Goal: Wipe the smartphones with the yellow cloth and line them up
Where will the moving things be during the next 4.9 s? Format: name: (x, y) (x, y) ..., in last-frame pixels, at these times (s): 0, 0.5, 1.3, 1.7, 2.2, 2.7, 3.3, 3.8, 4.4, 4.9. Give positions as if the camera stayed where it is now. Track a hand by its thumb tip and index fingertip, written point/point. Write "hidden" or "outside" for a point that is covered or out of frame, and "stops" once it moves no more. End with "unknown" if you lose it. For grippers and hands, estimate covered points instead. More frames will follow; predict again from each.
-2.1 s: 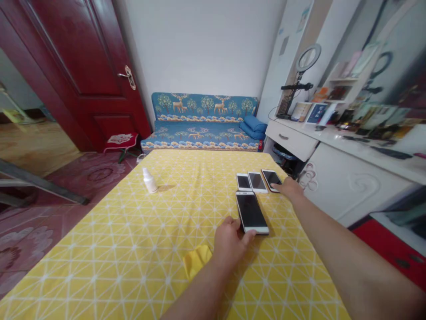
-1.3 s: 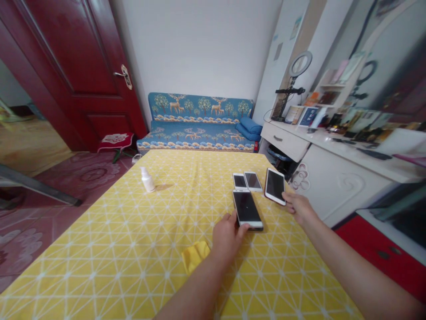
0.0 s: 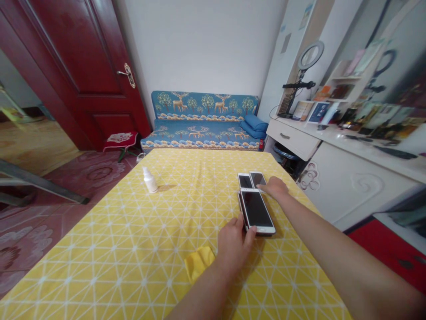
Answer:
small white smartphone: (245, 181) (245, 181) (245, 181) (245, 181) (246, 176) (268, 203) (263, 206) (260, 209) (262, 211) (265, 229)
medium white smartphone: (258, 180) (269, 181) (257, 212) (253, 211) (253, 211) (253, 211) (253, 211) (253, 211) (263, 231) (259, 207)
white smartphone in dark red case: (256, 211) (256, 211) (256, 211) (256, 211) (256, 211) (256, 211) (256, 211) (256, 211) (247, 207) (250, 195)
left hand: (254, 226)/(248, 219) (251, 224)/(248, 216) (251, 224)/(246, 215) (251, 224)/(247, 215) (251, 224)/(247, 215) (251, 223)/(247, 217) (251, 223)/(246, 214) (252, 223)/(247, 215) (260, 212)/(244, 205) (263, 233)/(247, 201)
right hand: (257, 186)/(265, 186) (272, 185)/(274, 190) (267, 215)/(268, 211) (249, 181)/(255, 182) (245, 176)/(250, 176) (274, 198)/(271, 201) (271, 201)/(268, 203) (264, 205)/(268, 203) (253, 203)/(256, 203) (254, 218)/(249, 211)

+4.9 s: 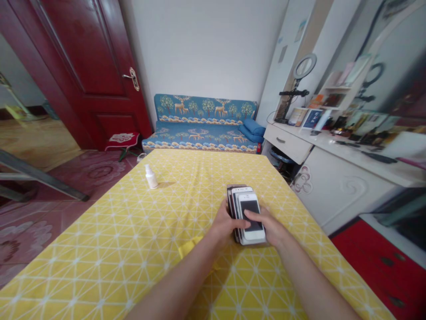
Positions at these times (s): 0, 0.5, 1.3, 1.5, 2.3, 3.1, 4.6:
small white smartphone: (252, 218) (244, 214) (235, 211) (208, 215) (98, 211) (103, 208) (105, 204)
medium white smartphone: (245, 196) (242, 208) (233, 197) (205, 190) (87, 229) (100, 210) (100, 209)
white smartphone in dark red case: (242, 190) (244, 206) (235, 191) (208, 184) (105, 218) (114, 210) (71, 240)
large dark-edged smartphone: (232, 200) (242, 200) (233, 185) (197, 196) (117, 211) (123, 209) hidden
right hand: (244, 210)/(241, 205) (231, 224)/(233, 211) (237, 213)/(242, 195) (251, 204)/(251, 194) (242, 207)/(243, 197) (241, 207)/(241, 200) (237, 211)/(236, 208)

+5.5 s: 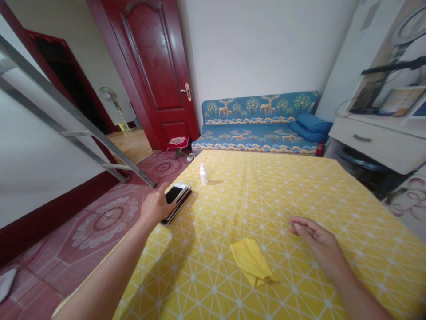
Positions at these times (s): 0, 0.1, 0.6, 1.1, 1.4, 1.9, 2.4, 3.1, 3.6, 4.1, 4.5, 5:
small white smartphone: (174, 194) (173, 194) (205, 198) (245, 210) (256, 219) (261, 228) (264, 243) (246, 211) (261, 222) (272, 238) (271, 234) (245, 210)
yellow cloth: (252, 261) (252, 261) (252, 261) (272, 236) (278, 215) (260, 220) (268, 217) (247, 228) (259, 225) (284, 218) (298, 229) (253, 228)
left hand: (176, 201)/(168, 183) (174, 203)/(167, 186) (213, 212)/(205, 202) (237, 204)/(252, 205) (249, 216)/(260, 215) (255, 224)/(266, 226) (266, 236)/(276, 232) (239, 208)/(259, 216) (252, 218)/(264, 229) (268, 234)/(274, 235) (263, 229)/(271, 234) (250, 221)/(249, 221)
right hand: (295, 225)/(292, 220) (295, 225)/(292, 220) (263, 256)/(257, 242) (270, 234)/(266, 235) (282, 219)/(277, 221) (265, 233)/(259, 218) (275, 232)/(266, 221) (253, 238)/(246, 236) (264, 231)/(258, 230) (297, 223)/(284, 215) (295, 221)/(290, 218) (260, 235)/(255, 234)

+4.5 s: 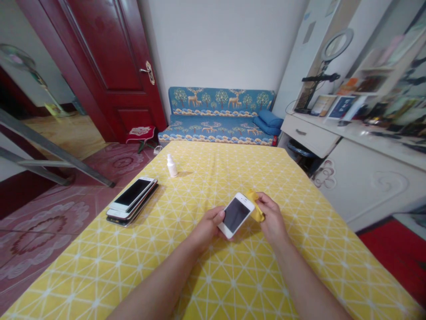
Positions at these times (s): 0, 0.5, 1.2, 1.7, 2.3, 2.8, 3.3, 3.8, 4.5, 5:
small white smartphone: (236, 214) (213, 196) (215, 196) (226, 201) (223, 206) (205, 190) (235, 199) (269, 187) (257, 175) (259, 177)
yellow cloth: (256, 205) (220, 210) (234, 210) (216, 207) (232, 197) (211, 224) (227, 235) stops
left hand: (229, 211)/(236, 214) (218, 205)/(217, 205) (221, 209)/(220, 196) (220, 204)/(232, 205) (216, 201)/(227, 200) (204, 193)/(205, 186) (229, 213)/(219, 188) (237, 224)/(242, 215) (237, 221)/(243, 218) (227, 208)/(227, 200)
right hand: (254, 199)/(251, 198) (226, 216)/(222, 216) (237, 210)/(236, 207) (224, 218)/(217, 202) (240, 207)/(234, 193) (225, 232)/(214, 233) (240, 204)/(237, 201) (265, 188)/(274, 182) (253, 178)/(257, 172) (231, 202)/(228, 195)

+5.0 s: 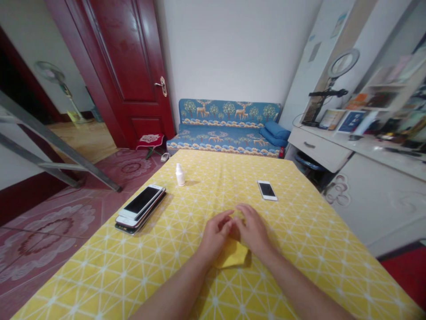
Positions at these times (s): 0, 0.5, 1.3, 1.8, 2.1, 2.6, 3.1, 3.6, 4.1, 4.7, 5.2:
medium white smartphone: (141, 201) (145, 198) (193, 194) (210, 211) (224, 216) (224, 211) (234, 233) (236, 247) (222, 215) (233, 232) (238, 239)
yellow cloth: (232, 254) (217, 256) (222, 252) (245, 228) (252, 222) (224, 229) (243, 214) (243, 227) (227, 231) (235, 224) (253, 214)
left hand: (235, 222)/(235, 213) (158, 194)/(149, 185) (197, 202)/(187, 189) (215, 208)/(213, 211) (217, 208)/(230, 211) (220, 215)/(223, 211) (231, 227)/(239, 213) (237, 237)/(241, 223) (220, 215)/(219, 201) (227, 221)/(234, 214) (235, 235)/(238, 217)
right hand: (239, 215)/(235, 208) (218, 255)/(217, 249) (221, 251)/(216, 248) (249, 220)/(245, 221) (252, 219)/(251, 214) (224, 246)/(215, 232) (247, 225)/(240, 210) (244, 231)/(235, 217) (227, 253)/(217, 235) (233, 235)/(225, 218) (257, 217)/(249, 217)

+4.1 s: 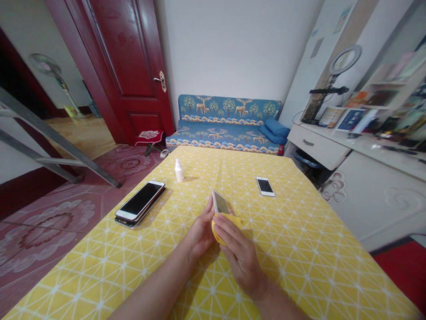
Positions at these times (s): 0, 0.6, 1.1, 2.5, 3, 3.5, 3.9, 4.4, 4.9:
medium white smartphone: (220, 209) (232, 226) (237, 232) (216, 203) (223, 210) (229, 217) (216, 203) (245, 207) (287, 187)
yellow cloth: (225, 223) (232, 217) (250, 208) (225, 213) (205, 226) (223, 221) (226, 232) (240, 244) (243, 242)
left hand: (218, 209)/(217, 196) (225, 215)/(232, 208) (232, 228)/(236, 211) (220, 210)/(218, 201) unknown
right hand: (224, 245)/(215, 228) (231, 228)/(223, 212) (254, 212)/(246, 211) (231, 227)/(224, 211) (216, 238)/(205, 222) (226, 227)/(223, 205) (230, 221)/(223, 217) (253, 210)/(249, 204) (293, 189)/(292, 187)

